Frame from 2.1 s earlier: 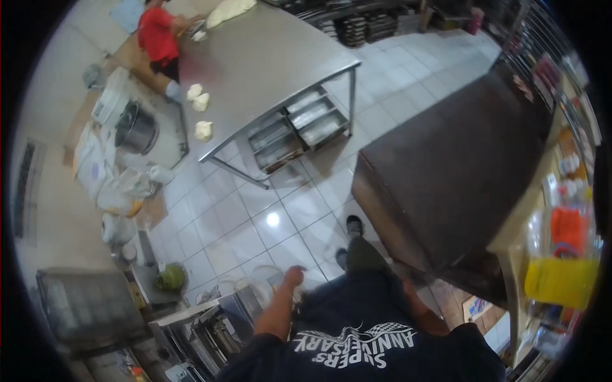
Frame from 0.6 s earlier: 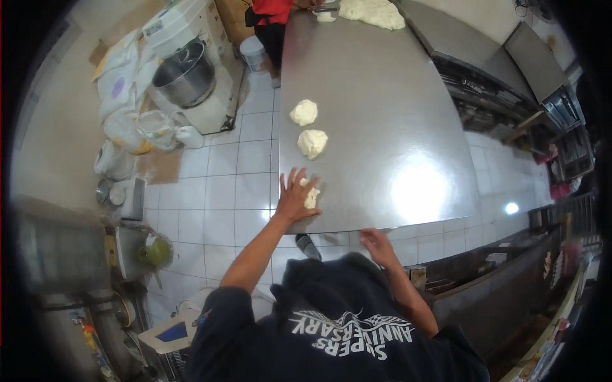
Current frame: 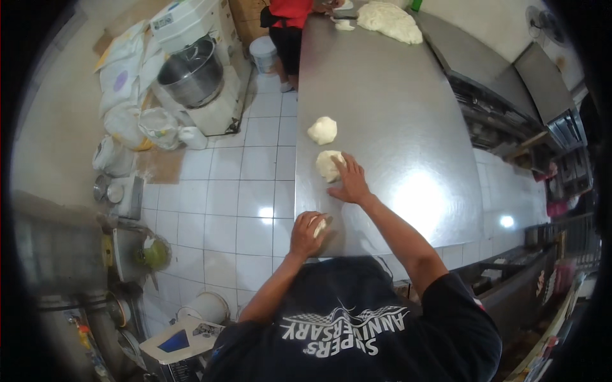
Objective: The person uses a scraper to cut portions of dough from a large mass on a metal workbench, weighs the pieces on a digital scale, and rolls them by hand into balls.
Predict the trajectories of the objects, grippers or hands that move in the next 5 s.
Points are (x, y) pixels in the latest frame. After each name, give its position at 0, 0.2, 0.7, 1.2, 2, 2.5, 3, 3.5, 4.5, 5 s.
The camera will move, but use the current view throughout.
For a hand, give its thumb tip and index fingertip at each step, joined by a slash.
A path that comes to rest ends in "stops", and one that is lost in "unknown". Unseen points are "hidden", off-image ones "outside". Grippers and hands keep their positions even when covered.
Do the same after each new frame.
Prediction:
small dough ball: (329, 165) (327, 164) (362, 185) (348, 231) (350, 231) (350, 231) (356, 228) (352, 228) (336, 225) hidden
small dough ball: (323, 130) (323, 130) (323, 130) (323, 130) (323, 130) (331, 133) (414, 227) (374, 230) (360, 221) hidden
left hand: (328, 231)/(325, 217) (329, 236)/(321, 218) (326, 233)/(317, 218) (332, 237)/(322, 221) (326, 236)/(320, 221) (326, 240)/(322, 227) (362, 241)/(365, 221) (358, 239)/(362, 223) (369, 163)/(360, 153) (453, 300)/(457, 299)
right hand: (330, 187)/(335, 161) (324, 178)/(322, 153) (356, 192)/(366, 171) (346, 244)/(347, 219) (323, 156)/(323, 133) (328, 123)/(331, 119) (407, 229)/(421, 214) (370, 236)/(377, 220) (443, 278)/(445, 272) (451, 307)/(449, 306)

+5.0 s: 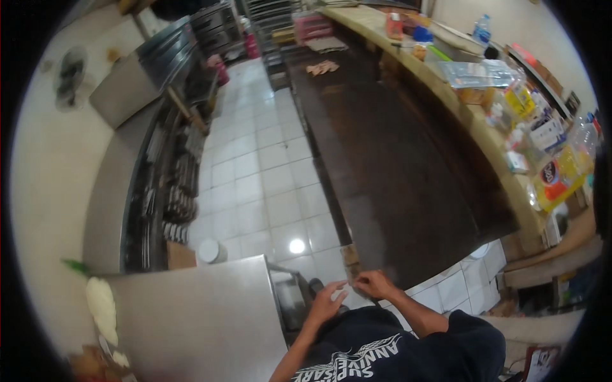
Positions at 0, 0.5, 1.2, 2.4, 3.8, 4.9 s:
crumpled peach cloth: (322, 68) (322, 68) (322, 68) (322, 68) (322, 68) (328, 80)
left hand: (346, 292)/(345, 281) (310, 246)/(313, 244) (291, 202)/(294, 204) (290, 134)/(288, 132) (258, 92)/(258, 94) (276, 70)/(277, 70)
right hand: (357, 284)/(357, 282) (328, 237)/(326, 233) (293, 199)/(293, 196) (291, 122)/(291, 124) (261, 87)/(263, 87) (322, 76)/(325, 76)

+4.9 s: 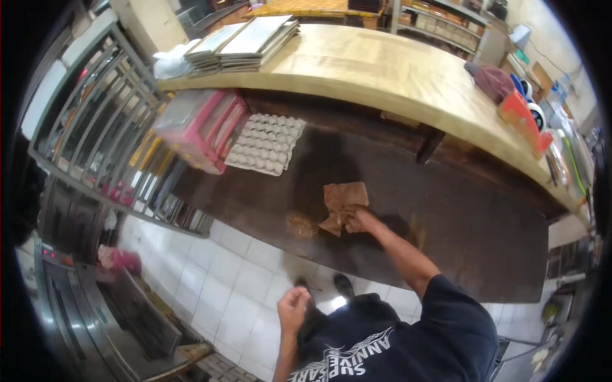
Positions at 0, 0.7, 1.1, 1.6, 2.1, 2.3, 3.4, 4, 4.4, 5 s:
crumpled peach cloth: (344, 207) (390, 49) (380, 59) (380, 59) (380, 59) (380, 59) hidden hidden hidden hidden
metal loaf pan: hidden hidden hidden hidden (469, 347) (469, 347) (469, 347) (474, 345) (488, 340) (544, 326)
left hand: (306, 293)/(304, 291) (263, 266)/(271, 266) (293, 271)/(300, 275) (380, 309)/(380, 309) (424, 378)/(424, 375) (433, 367)/(435, 364) (462, 339)/(461, 336) (472, 338)/(470, 336) (489, 333)/(489, 330) (536, 316)/(536, 313)
right hand: (347, 217)/(344, 210) (413, 50)/(439, 32) (371, 285)/(376, 278) (342, 373)/(339, 375) outside outside outside outside outside outside

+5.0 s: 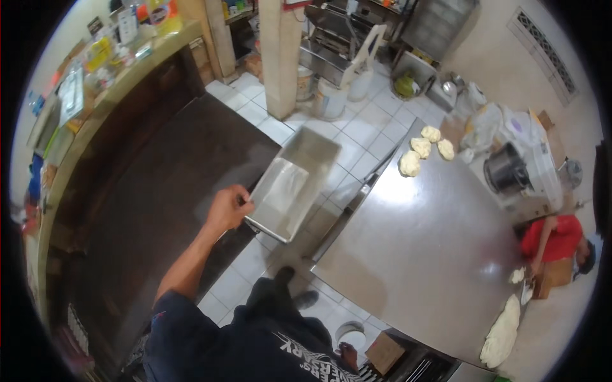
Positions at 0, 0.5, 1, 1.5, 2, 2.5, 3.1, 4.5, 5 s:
metal loaf pan: (293, 183) (196, 143) (197, 118) stops
left hand: (249, 204)/(244, 201) (193, 169)/(189, 171) (192, 135)/(187, 146) (335, 218)/(338, 213) (352, 284)/(353, 277) (368, 347)/(369, 348) (380, 369)/(375, 373) (422, 331)/(421, 329) (442, 337)/(441, 333)
right hand: (340, 346)/(340, 343) (348, 326)/(348, 323) (337, 323)/(340, 322) (339, 329)/(344, 328) (272, 360)/(276, 359) (304, 365)/(303, 363) (265, 360)/(265, 358) (442, 362)/(442, 358) (472, 373)/(473, 370)

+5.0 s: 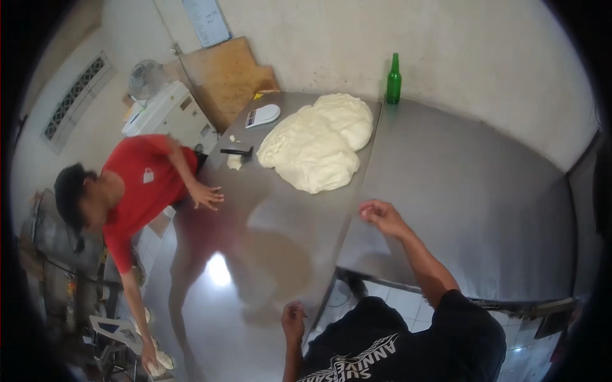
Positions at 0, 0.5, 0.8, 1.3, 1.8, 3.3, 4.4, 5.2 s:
left hand: (301, 307)/(299, 304) (316, 295)/(312, 291) (322, 293)/(316, 291) (317, 332)/(311, 331) outside (349, 376)/(347, 375) outside outside
right hand: (364, 214)/(360, 210) (394, 103)/(393, 99) (366, 142)/(365, 139) (309, 295)/(303, 292) (333, 378)/(321, 374) (344, 364)/(333, 357) outside outside

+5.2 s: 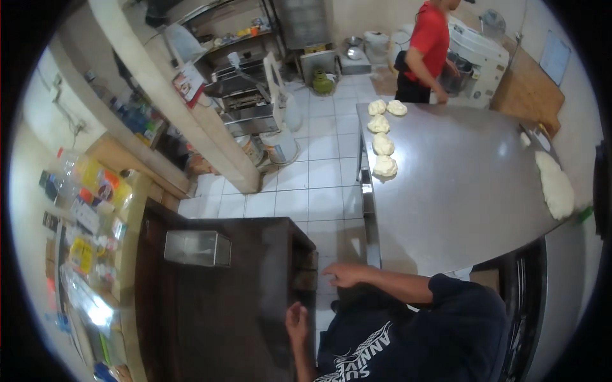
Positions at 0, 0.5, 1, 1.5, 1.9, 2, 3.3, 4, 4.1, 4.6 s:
left hand: (303, 308)/(299, 304) (314, 242)/(311, 238) (325, 189)/(325, 186) (286, 138)/(286, 137) (294, 121)/(296, 122) (305, 110)/(307, 113) (419, 84)/(421, 87) (469, 94)/(471, 98) (474, 97)/(476, 101) (505, 108)/(507, 112)
right hand: (330, 284)/(323, 273) (358, 210)/(358, 202) (377, 179)/(380, 168) (373, 119)/(376, 115) (339, 107)/(339, 106) (335, 101)/(336, 102) (427, 83)/(430, 87) (489, 104)/(491, 107) (493, 109)/(494, 112) (520, 134)/(521, 141)

